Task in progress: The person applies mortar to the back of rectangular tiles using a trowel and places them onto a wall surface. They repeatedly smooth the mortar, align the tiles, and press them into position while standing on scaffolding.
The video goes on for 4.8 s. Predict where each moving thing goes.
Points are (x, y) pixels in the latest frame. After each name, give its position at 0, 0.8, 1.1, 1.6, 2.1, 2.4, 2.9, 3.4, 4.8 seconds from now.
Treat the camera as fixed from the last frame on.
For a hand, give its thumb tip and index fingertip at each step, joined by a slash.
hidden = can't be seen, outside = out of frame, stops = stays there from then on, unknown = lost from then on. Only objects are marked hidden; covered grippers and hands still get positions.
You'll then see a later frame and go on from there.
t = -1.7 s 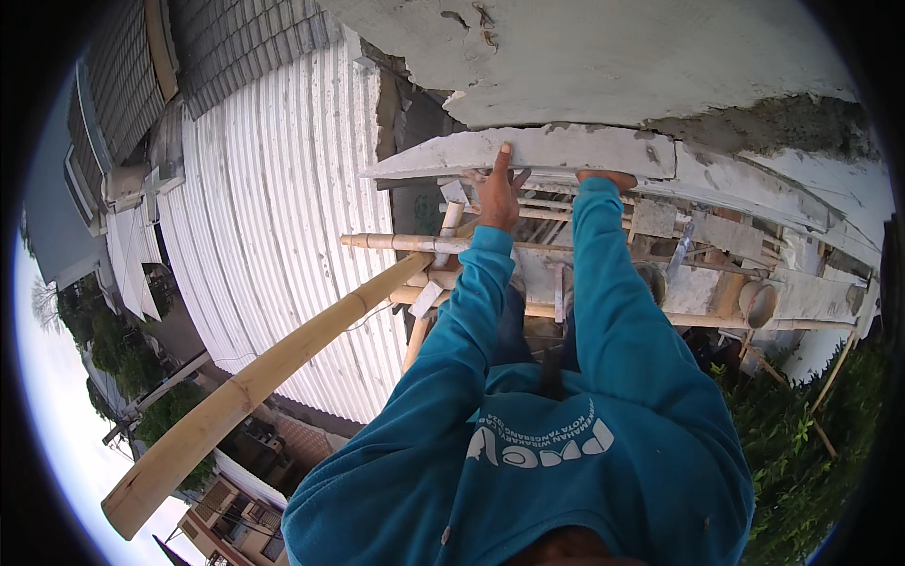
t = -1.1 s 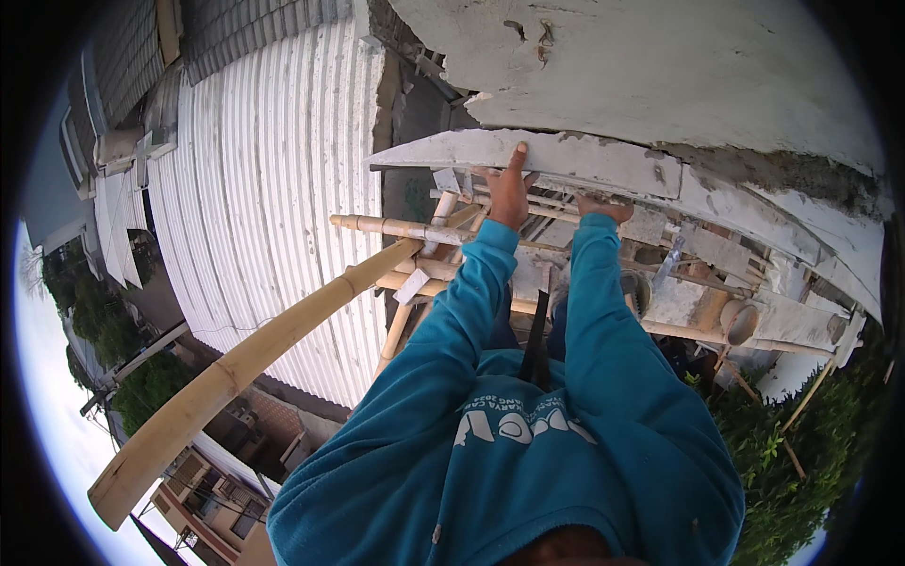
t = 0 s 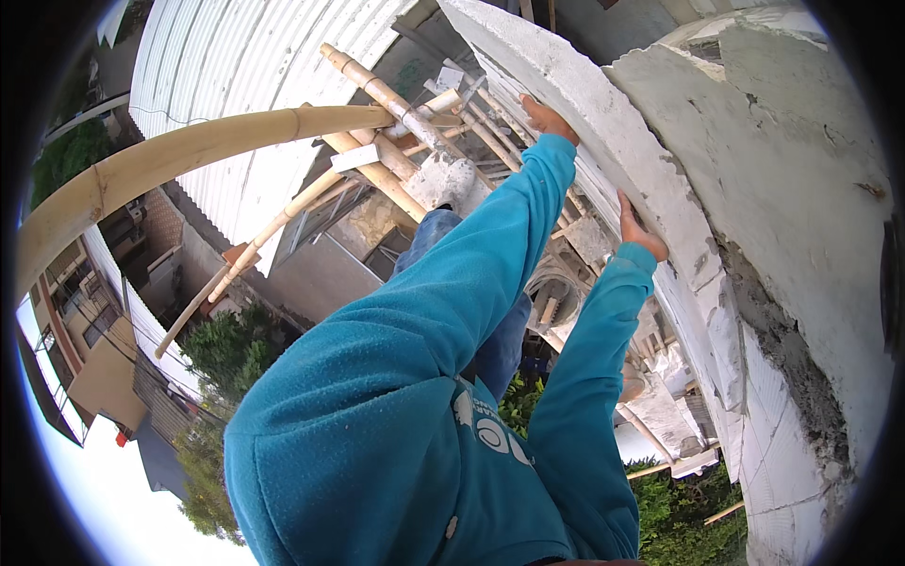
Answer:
left hand: (517, 94)/(542, 93) (573, 117)/(595, 119) (591, 122)/(610, 125) (611, 127)/(577, 131) (622, 144)/(565, 140) (620, 147)/(600, 147) (612, 150)/(597, 149) (607, 126)/(585, 132) (375, 190)/(380, 183)
right hand: (668, 225)/(655, 201) (653, 234)/(643, 208) (653, 222)/(639, 200) (788, 412)/(801, 387) unknown

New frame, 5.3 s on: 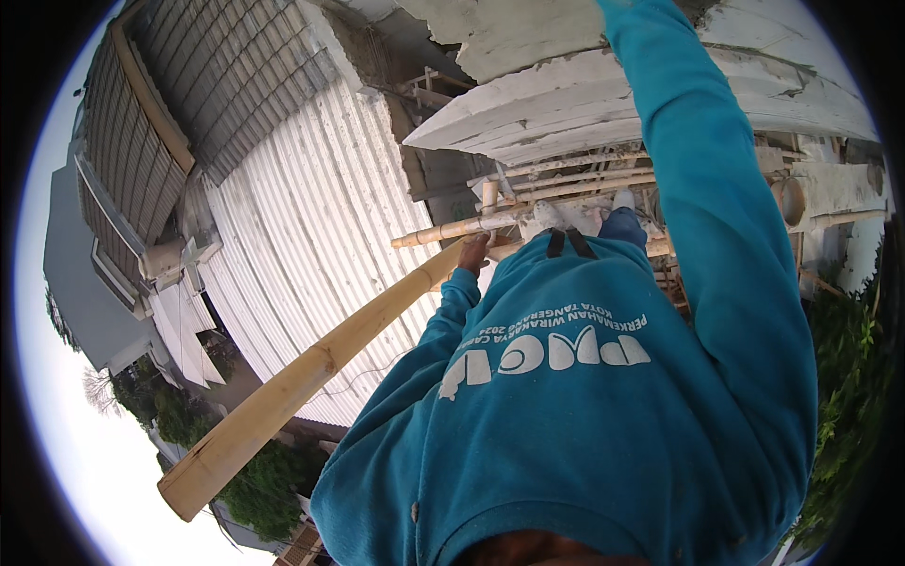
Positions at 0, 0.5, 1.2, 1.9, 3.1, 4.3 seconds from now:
left hand: (485, 232)/(487, 233) (480, 164)/(488, 171) (521, 177)/(546, 178) (534, 136)/(547, 120) (551, 153)/(569, 151) (462, 227)/(469, 230)

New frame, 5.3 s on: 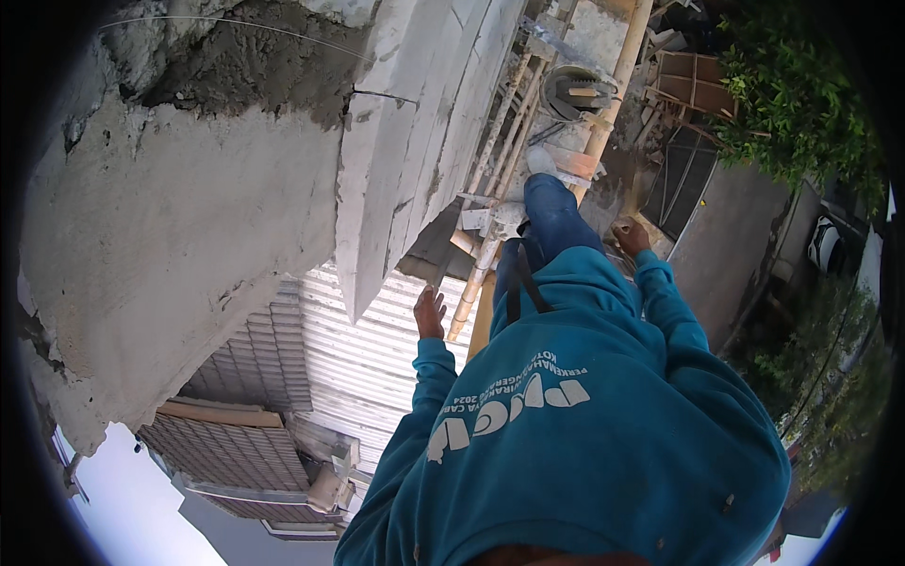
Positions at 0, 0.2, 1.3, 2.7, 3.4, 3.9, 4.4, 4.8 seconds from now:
claw hammer with a reddish metal handle: (568, 177) (568, 177) (568, 177) (524, 132) (451, 197) (474, 208) (410, 213) (388, 211)
left hand: (429, 290)/(430, 287) (438, 282)/(438, 279) (504, 247)/(489, 241) (502, 234)/(485, 229) (359, 224)/(365, 220) (362, 212)/(373, 209) (386, 204)/(378, 216) (391, 198)/(376, 208)
right hand: (614, 228)/(620, 223) (598, 205)/(601, 199) (584, 206)/(587, 196) (550, 149)/(553, 137) (480, 201)/(479, 208) (485, 187)/(479, 195) (422, 201)/(419, 202) (411, 198)/(412, 201)

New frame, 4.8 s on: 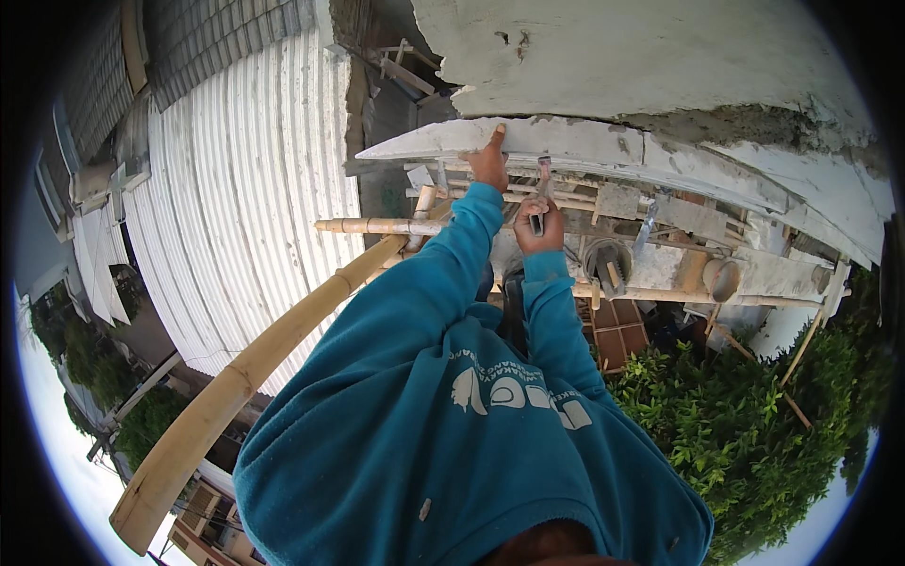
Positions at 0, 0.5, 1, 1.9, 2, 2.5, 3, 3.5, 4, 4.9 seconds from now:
claw hammer with a reddish metal handle: (542, 188) (553, 200) (569, 201) (587, 173) (584, 179) (584, 272) (555, 396) (540, 366) (572, 365) (702, 401)
left hand: (501, 145)/(483, 129) (499, 128)/(476, 142) (504, 130)/(476, 142) (518, 128)/(469, 156) (515, 126)/(470, 153) (497, 115)/(486, 115) (566, 143)/(556, 119) (564, 123)/(542, 108) (594, 180)/(597, 152) (689, 175)/(672, 167)
right hand: (544, 198)/(546, 202) (558, 210)/(559, 217) (562, 211)/(561, 218) (579, 226)/(593, 217) (574, 232)/(588, 224) (572, 319)/(580, 314) (528, 392)/(521, 400) (507, 368)/(502, 375) (537, 368)/(528, 376) (681, 407)/(672, 415)

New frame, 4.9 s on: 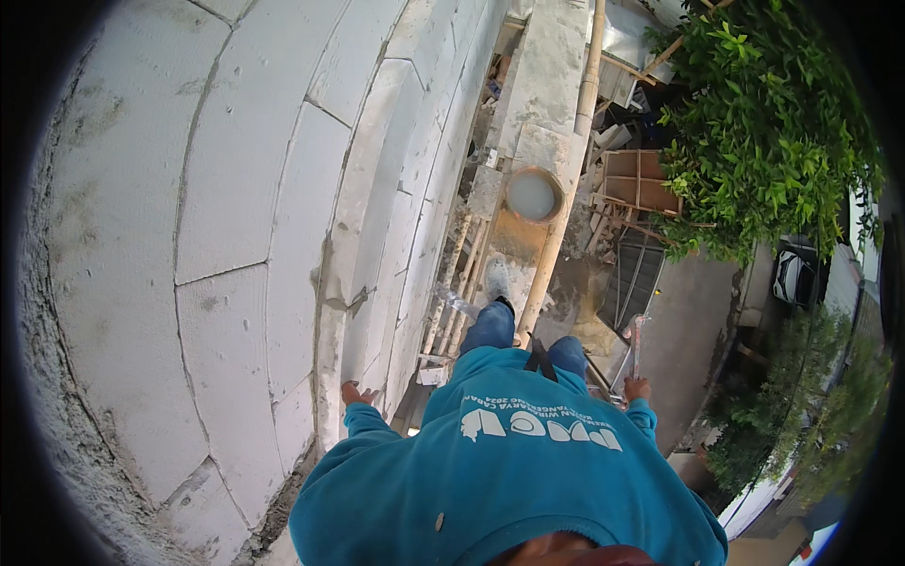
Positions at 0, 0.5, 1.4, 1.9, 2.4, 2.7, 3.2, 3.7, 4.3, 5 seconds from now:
claw hammer with a reddish metal handle: (633, 348) (639, 315) (662, 105) (651, 83) (625, 27) outside outside outside outside outside
left hand: (353, 380)/(354, 380) (380, 155)/(355, 127) unknown
right hand: (626, 376)/(635, 381) (632, 342)/(639, 349) (671, 124)/(674, 135) (666, 99)/(674, 106) (595, 5)/(599, 6) outside outside outside outside outside

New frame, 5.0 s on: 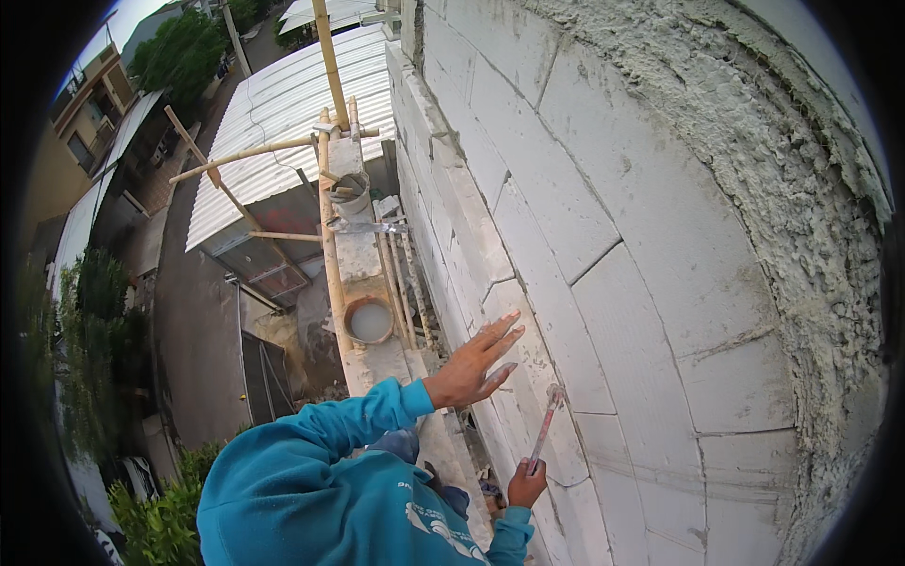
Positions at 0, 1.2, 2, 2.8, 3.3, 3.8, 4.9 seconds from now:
claw hammer with a reddish metal handle: (544, 427) (534, 326) (524, 338) (462, 186) (443, 137) (437, 139) (413, 131)
left hand: (503, 374)/(513, 335) (333, 450)/(334, 452) (305, 362)/(306, 367) (296, 312)/(299, 319) (270, 253)/(274, 260) (265, 207)/(267, 209) (355, 62)/(351, 74)
right hand: (523, 462)/(529, 464) (524, 357)/(531, 361) (510, 369)/(516, 372) (449, 209)/(457, 214) (433, 151)/(440, 154) (427, 150)/(434, 154) (387, 135)/(388, 140)

